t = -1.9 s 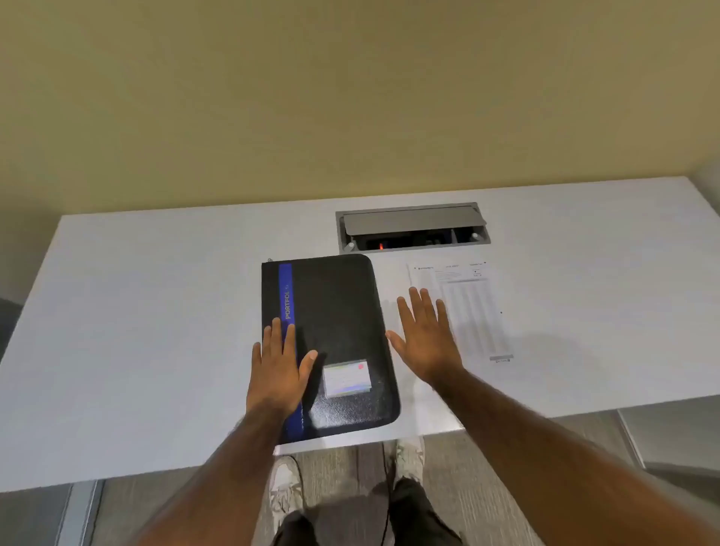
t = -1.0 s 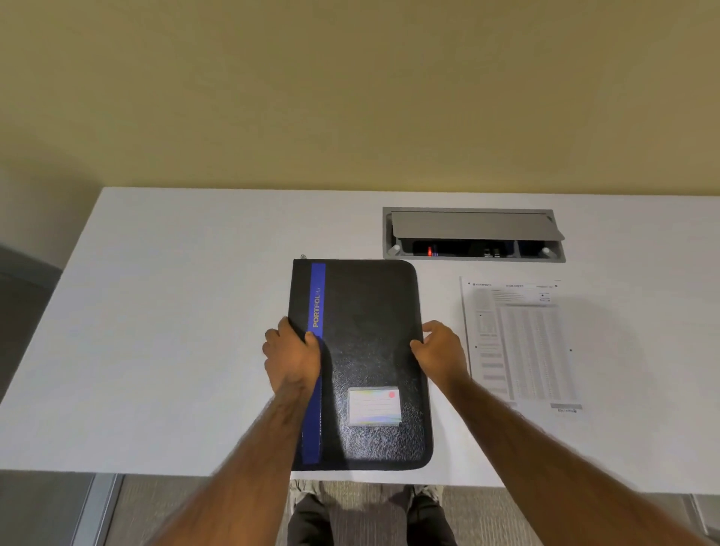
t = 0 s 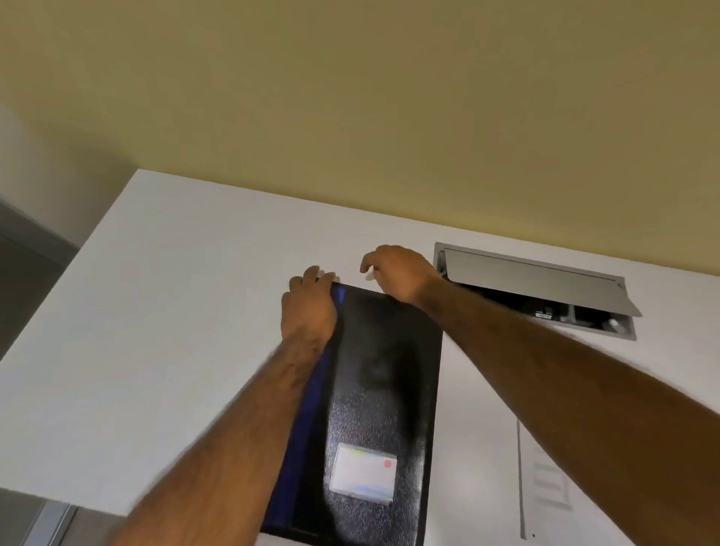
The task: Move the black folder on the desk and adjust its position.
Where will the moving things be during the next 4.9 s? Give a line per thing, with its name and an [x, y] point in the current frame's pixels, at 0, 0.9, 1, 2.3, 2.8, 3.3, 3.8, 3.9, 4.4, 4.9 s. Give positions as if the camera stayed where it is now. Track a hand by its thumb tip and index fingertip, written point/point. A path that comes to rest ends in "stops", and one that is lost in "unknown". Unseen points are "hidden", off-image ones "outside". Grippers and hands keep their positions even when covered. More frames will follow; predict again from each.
black zip folder with blue stripe: [366, 400] [353, 396] [353, 398] [353, 400] [362, 405] [359, 390] [352, 379] [351, 379] [353, 373] [352, 372]
left hand: [321, 295]/[328, 277] [308, 284]/[310, 279] [313, 282]/[314, 279] [328, 273]/[332, 273] [428, 301]/[435, 304] [411, 286]/[422, 289] [420, 335]/[434, 335] [418, 344]/[428, 346] stops
right hand: [378, 270]/[361, 270] [333, 274]/[320, 280] [333, 275]/[324, 281] [455, 319]/[449, 318] [456, 325]/[450, 328] [448, 382]/[432, 381] [437, 367]/[426, 369] [436, 367]/[426, 366] [440, 408]/[428, 406] [440, 466]/[430, 469]

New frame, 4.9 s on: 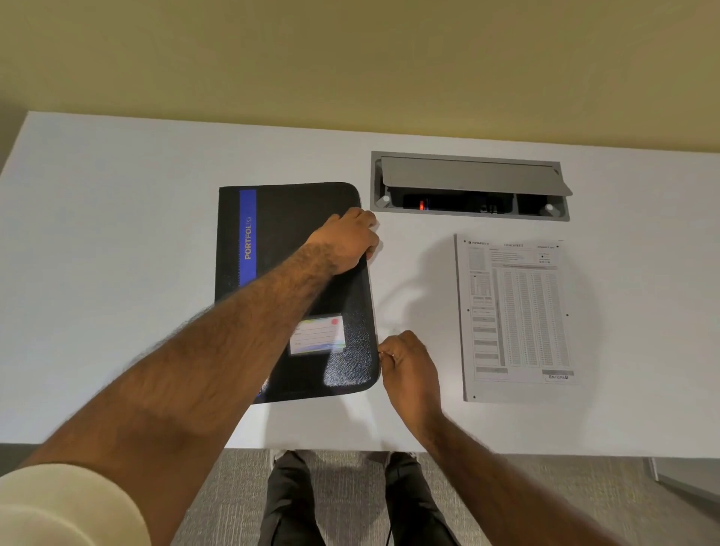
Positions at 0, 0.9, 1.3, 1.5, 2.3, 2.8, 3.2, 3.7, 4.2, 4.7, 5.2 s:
black zip folder with blue stripe: [295, 287] [298, 284] [297, 282] [294, 284] [295, 284] [299, 279] [299, 276] [299, 276] [299, 275] [295, 278] [216, 291]
left hand: [356, 252]/[368, 251] [388, 391]/[390, 413] [400, 360]/[410, 371] [388, 353]/[400, 369] [371, 371]/[376, 379] [344, 406]/[344, 434] [253, 413]/[248, 435] [209, 419]/[196, 434] [208, 408]/[197, 411] [173, 404]/[147, 391] [73, 261]/[106, 253]
right hand: [389, 356]/[379, 360] [377, 313]/[374, 311] [369, 317]/[369, 311] [365, 323]/[365, 318] [363, 321]/[364, 318] [363, 314]/[361, 310] [363, 303]/[362, 301] [364, 304]/[360, 305] [362, 305]/[361, 303] [359, 295]/[356, 299] [178, 280]/[179, 284]

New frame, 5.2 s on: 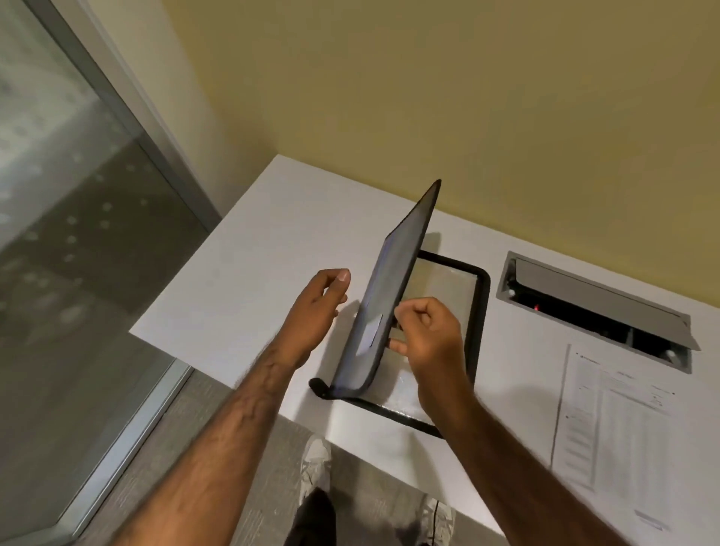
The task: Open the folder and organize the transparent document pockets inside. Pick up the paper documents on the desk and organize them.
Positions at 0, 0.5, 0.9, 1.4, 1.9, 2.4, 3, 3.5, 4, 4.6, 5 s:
black zip folder with blue stripe: [399, 321] [352, 307] [344, 310] [330, 307] stops
stack of printed paper documents: [621, 439] [621, 439] [621, 439] [621, 439] [621, 439] [621, 439] [621, 439] [621, 439] [621, 439] [624, 449] [632, 449]
left hand: [343, 274]/[349, 273] [298, 253]/[306, 239] [244, 254]/[255, 244] [234, 267]/[219, 255] [299, 328]/[292, 296] [303, 329]/[295, 298] [464, 379]/[469, 348] [572, 461]/[586, 401] [568, 465]/[578, 404] stops
right hand: [401, 308]/[397, 311] [354, 303]/[348, 305] [438, 371]/[448, 375] [412, 371]/[430, 360] [382, 369]/[410, 340] [388, 364]/[412, 341] [539, 415]/[536, 403] [654, 440]/[668, 411] [657, 443]/[671, 395] [643, 420]/[663, 395] [671, 462]/[664, 443]

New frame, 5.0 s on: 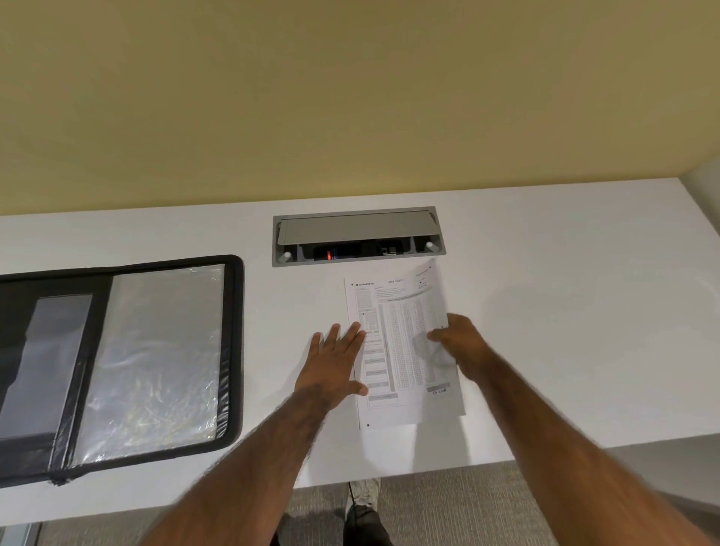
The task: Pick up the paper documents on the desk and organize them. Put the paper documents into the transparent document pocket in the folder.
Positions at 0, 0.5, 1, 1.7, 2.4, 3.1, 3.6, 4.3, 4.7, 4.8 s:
stack of printed paper documents: [403, 343] [365, 303] [351, 291] [353, 299] [357, 292] [223, 267] [154, 200] [154, 191] [119, 175] [110, 179]
left hand: [367, 385]/[359, 327] [336, 301]/[332, 284] [317, 291]/[309, 274] [322, 290]/[312, 275] [321, 296]/[311, 278] [156, 261]/[170, 260] [144, 298]/[136, 266] [125, 291]/[133, 293] [127, 291]/[129, 295] [128, 289]/[127, 294]
right hand: [429, 338]/[423, 324] [404, 313]/[400, 290] [386, 303]/[387, 284] [398, 308]/[389, 278] [392, 307]/[387, 283] [272, 269]/[265, 259] [205, 210]/[200, 204] [203, 200]/[202, 197] [173, 183]/[170, 176] [167, 184]/[162, 179]

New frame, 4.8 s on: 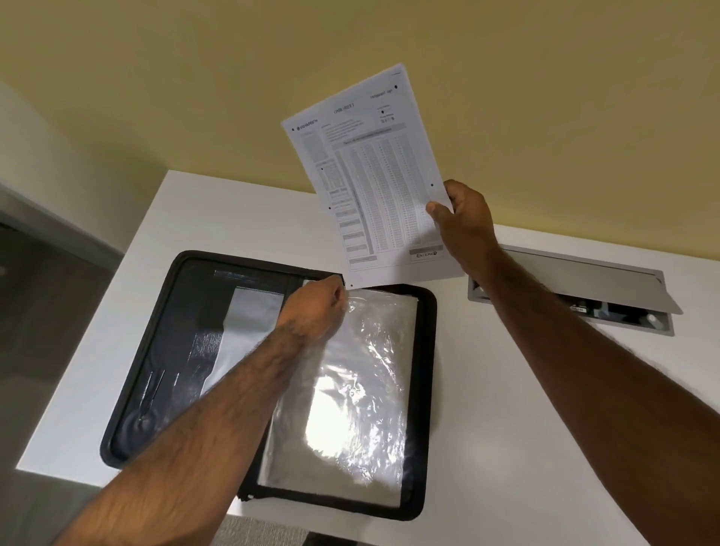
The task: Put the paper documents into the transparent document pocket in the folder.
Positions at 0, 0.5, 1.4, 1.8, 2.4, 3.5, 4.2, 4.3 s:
stack of printed paper documents: [375, 186] [344, 214] [340, 228] [344, 230] [346, 247] [351, 299] [360, 322] [360, 328]
left hand: [340, 298]/[338, 302] [344, 300]/[351, 302] [400, 307]/[399, 301] [402, 295]/[404, 292] [391, 264]/[392, 268] [410, 286]/[410, 286] [346, 282]/[353, 286] [345, 283]/[353, 286]
right hand: [432, 205]/[423, 194] [391, 224]/[384, 213] [383, 232]/[380, 226] [388, 237]/[386, 233] [396, 263]/[391, 256] [405, 273]/[398, 263] [411, 247]/[386, 244] [410, 254]/[386, 250]

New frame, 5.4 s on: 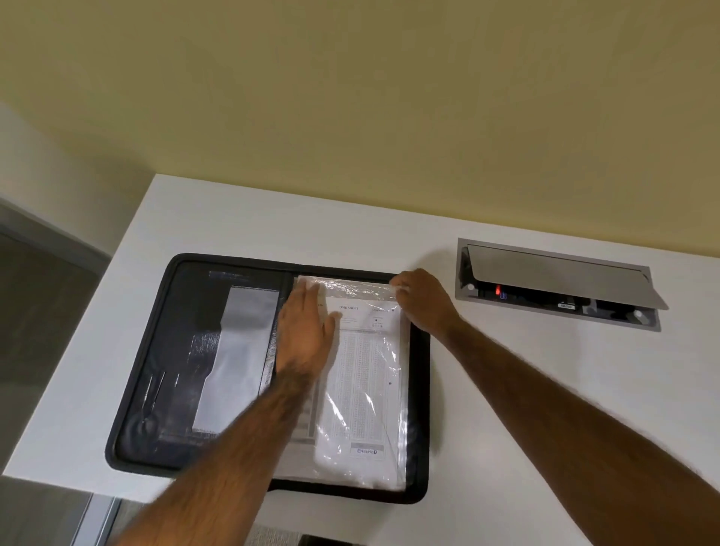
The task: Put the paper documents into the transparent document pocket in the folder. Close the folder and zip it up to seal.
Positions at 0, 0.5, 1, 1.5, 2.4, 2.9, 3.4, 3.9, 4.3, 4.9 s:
black zip folder with blue stripe: [273, 369] [273, 369] [273, 369] [280, 367] [256, 395] [299, 424] [359, 391] [362, 377] [360, 372] [362, 363]
left hand: [336, 311]/[315, 286] [347, 396]/[319, 358] [282, 443]/[255, 409] [144, 427]/[118, 423] outside/[89, 385] [202, 409]/[252, 371] [384, 429]/[370, 385] [359, 472]/[353, 413] [303, 456]/[287, 407] [251, 491]/[268, 474]
right hand: [404, 293]/[393, 296] [394, 393]/[404, 354] [414, 421]/[416, 374] [326, 444]/[337, 393] [172, 437]/[209, 377] [218, 424]/[250, 360] [395, 414]/[400, 378] [413, 441]/[414, 412] [400, 423]/[413, 406] [335, 471]/[332, 480]

